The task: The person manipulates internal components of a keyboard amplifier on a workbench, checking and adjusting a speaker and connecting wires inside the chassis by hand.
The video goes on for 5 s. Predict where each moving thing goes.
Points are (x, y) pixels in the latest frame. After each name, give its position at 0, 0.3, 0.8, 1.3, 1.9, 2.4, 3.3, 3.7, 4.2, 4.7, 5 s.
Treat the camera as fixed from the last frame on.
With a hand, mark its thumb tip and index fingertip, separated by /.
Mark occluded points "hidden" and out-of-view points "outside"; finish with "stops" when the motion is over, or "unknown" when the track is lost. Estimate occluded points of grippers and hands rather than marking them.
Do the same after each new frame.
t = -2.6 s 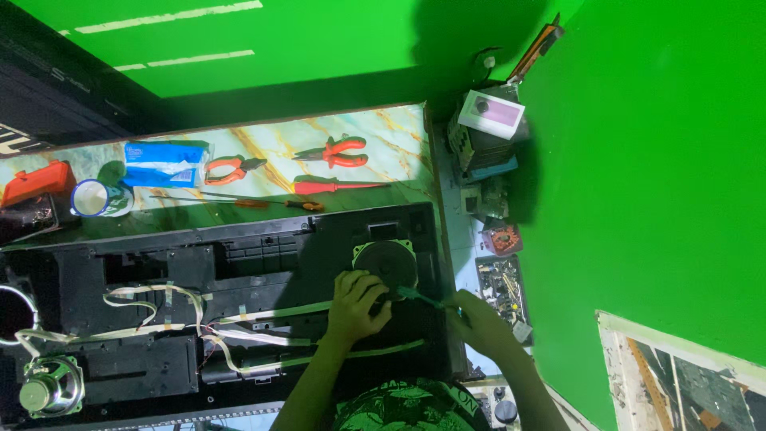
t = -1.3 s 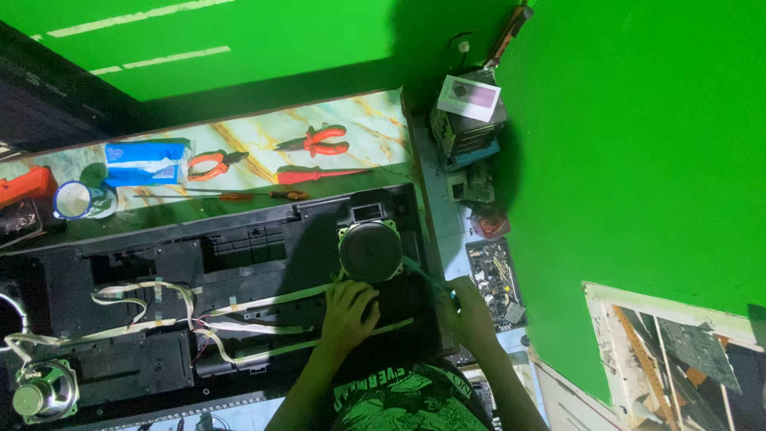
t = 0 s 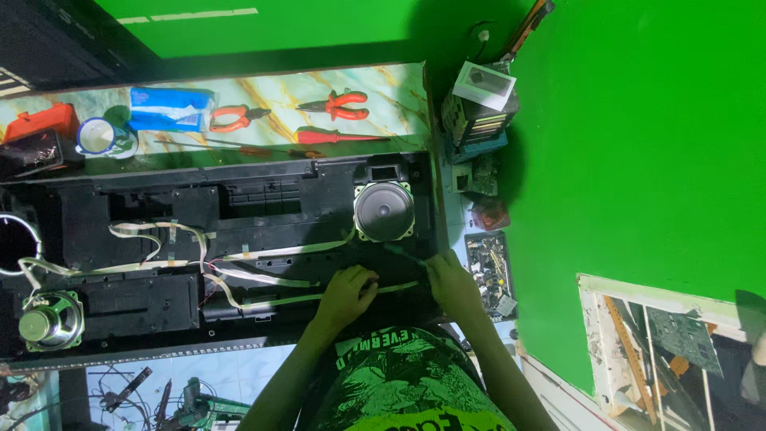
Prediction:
teal toothbrush: (412, 257) (393, 265) (419, 251) (412, 253) (422, 252) (433, 248) (431, 251) (442, 236) (444, 242) (442, 234) (436, 239)
left hand: (375, 286)/(375, 278) (372, 282)/(372, 274) (368, 275)/(368, 265) (367, 270)/(366, 260) (367, 265)/(365, 256) (373, 261)/(370, 251) (400, 248)/(399, 238) (402, 242)/(401, 229) stops
right hand: (429, 269)/(431, 265) (411, 274)/(412, 268) (438, 258)/(438, 252) (431, 263)/(433, 250) (439, 261)/(440, 250) (447, 251)/(453, 243) (446, 258)/(449, 250) (454, 247)/(456, 243) (456, 250)/(462, 251) (453, 246)/(457, 244) (445, 247)/(448, 243)

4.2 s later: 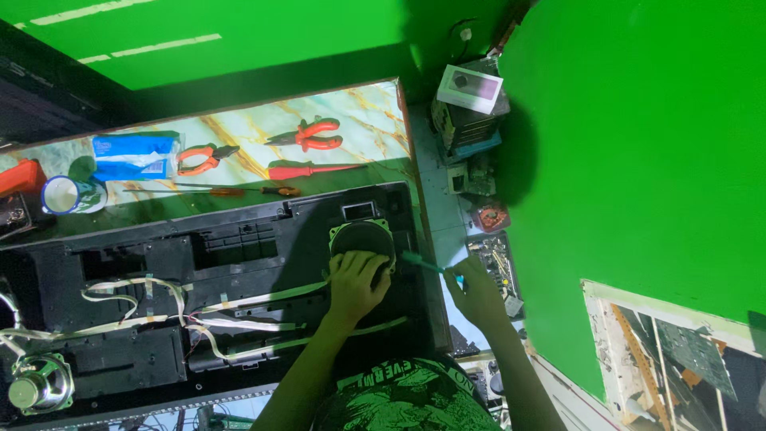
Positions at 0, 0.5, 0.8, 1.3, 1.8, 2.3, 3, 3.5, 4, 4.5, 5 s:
teal toothbrush: (433, 267) (431, 258) (425, 264) (422, 252) (427, 265) (429, 279) (419, 231) (400, 238) (398, 244) (404, 241) (424, 269)
left hand: (386, 272)/(383, 259) (386, 270)/(384, 257) (386, 269)/(383, 257) (386, 268)/(383, 257) (387, 269)/(383, 258) (386, 271)/(383, 258) (368, 240)/(361, 229) (372, 218)/(365, 203) (372, 219)/(365, 209) (371, 240)/(366, 226) (361, 294)/(358, 279)
right hand: (446, 275)/(453, 275) (443, 270)/(448, 267) (434, 273)/(437, 267) (432, 265)/(437, 264) (437, 278)/(441, 273) (442, 289)/(444, 286) (434, 253)/(434, 239) (417, 261)/(411, 244) (411, 268)/(409, 250) (417, 267)/(416, 250) (440, 292)/(436, 275)

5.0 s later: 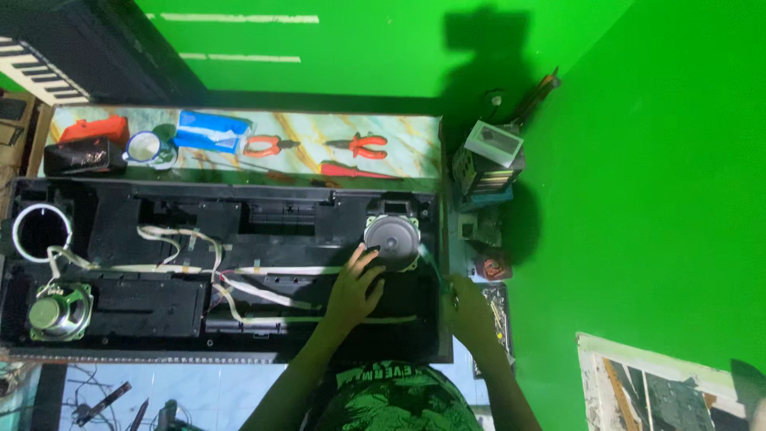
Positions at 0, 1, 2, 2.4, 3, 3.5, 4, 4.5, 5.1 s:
teal toothbrush: (438, 273) (411, 273) (397, 237) (402, 254) (411, 246) (408, 246) (429, 256) (422, 283) (410, 262)
left hand: (380, 283)/(381, 268) (377, 294)/(379, 277) (369, 249)/(369, 234) (369, 245)/(368, 235) (367, 245)/(369, 235) (367, 245)/(369, 233) (368, 245)/(368, 235) (369, 247)/(367, 237) (368, 252)/(367, 235)
right hand: (449, 296)/(448, 280) (423, 292)/(422, 278) (417, 252)/(417, 244) (419, 262)/(415, 258) (423, 259)/(421, 251) (422, 259)/(420, 253) (442, 274)/(444, 269) (435, 295)/(437, 291) (426, 276)/(424, 270)

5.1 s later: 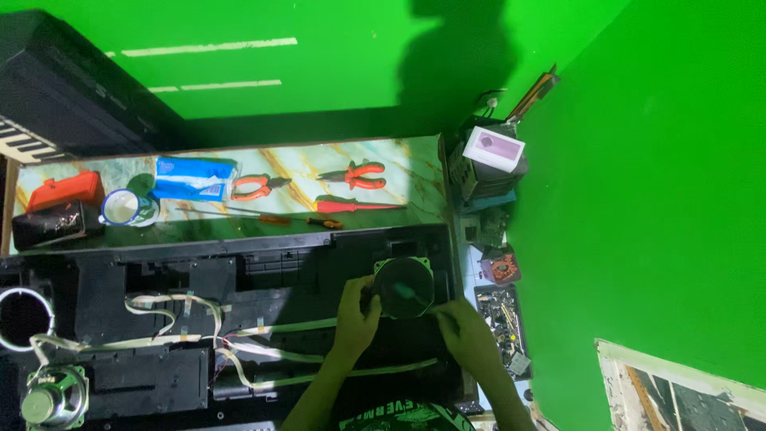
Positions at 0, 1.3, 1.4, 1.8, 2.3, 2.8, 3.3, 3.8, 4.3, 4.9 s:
teal toothbrush: (423, 304) (422, 317) (430, 299) (426, 316) (427, 309) (421, 304) (425, 299) (425, 317) (423, 321) (428, 314)
right hand: (441, 319)/(439, 312) (441, 328)/(438, 322) (450, 316)/(448, 307) (443, 332)/(441, 326) (448, 319)/(445, 312) (441, 319)/(440, 309) (446, 312)/(439, 304) (442, 327)/(435, 321) (447, 335)/(445, 325) (454, 326)/(449, 319)

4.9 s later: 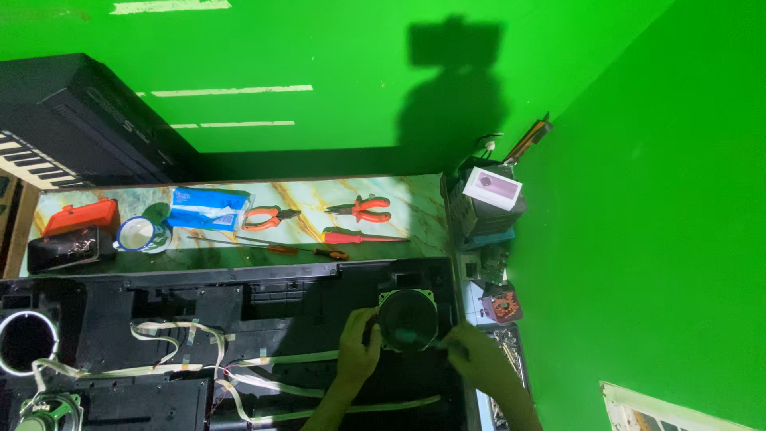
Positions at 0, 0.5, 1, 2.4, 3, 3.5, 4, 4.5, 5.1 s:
teal toothbrush: (429, 342) (428, 353) (427, 357) (431, 350) (432, 366) (434, 362) (430, 360) (431, 363) (417, 369)
left hand: (376, 326)/(377, 308) (376, 327)/(376, 312) (392, 339)/(389, 320) (387, 340)/(388, 324) (386, 340)/(387, 325) (396, 353)/(398, 339) (388, 356)/(391, 341) (387, 347)/(385, 332) (387, 352)/(385, 335)
right hand: (454, 355)/(449, 348) (447, 367)/(446, 361) (446, 376)/(446, 361) (451, 381)/(442, 353) (449, 395)/(433, 360) (448, 386)/(438, 357) (446, 386)/(435, 358) (445, 388)/(438, 360) (432, 394)/(425, 366)

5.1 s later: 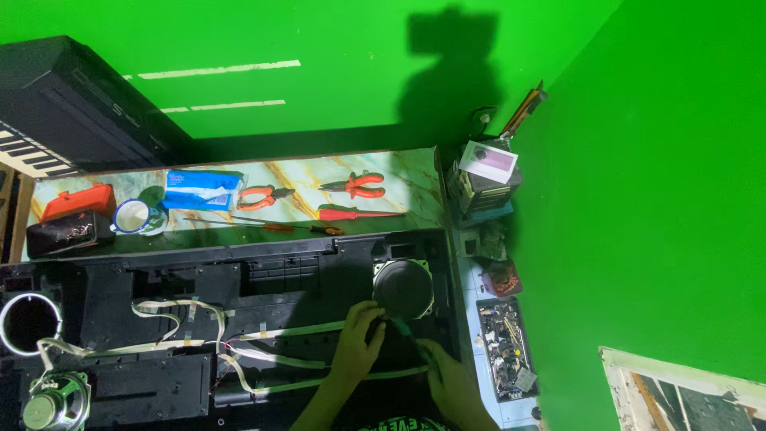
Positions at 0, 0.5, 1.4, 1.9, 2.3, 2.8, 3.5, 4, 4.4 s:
teal toothbrush: (414, 341) (418, 340) (422, 347) (414, 350) (411, 361) (414, 361) (421, 373) (423, 362) (426, 362)
left hand: (384, 326)/(381, 309) (383, 336)/(381, 322) (388, 365)/(388, 353) (380, 361)/(379, 350) (382, 362)/(379, 351) (377, 365)/(377, 355) (362, 378)/(363, 364) (365, 368)/(366, 358) (371, 368)/(371, 358)
right hand: (429, 364)/(422, 338) (434, 364)/(425, 337) (439, 373)/(438, 356) (437, 372)/(430, 355) (435, 380)/(430, 366) (434, 380)/(429, 359) (429, 402)/(432, 390) stops

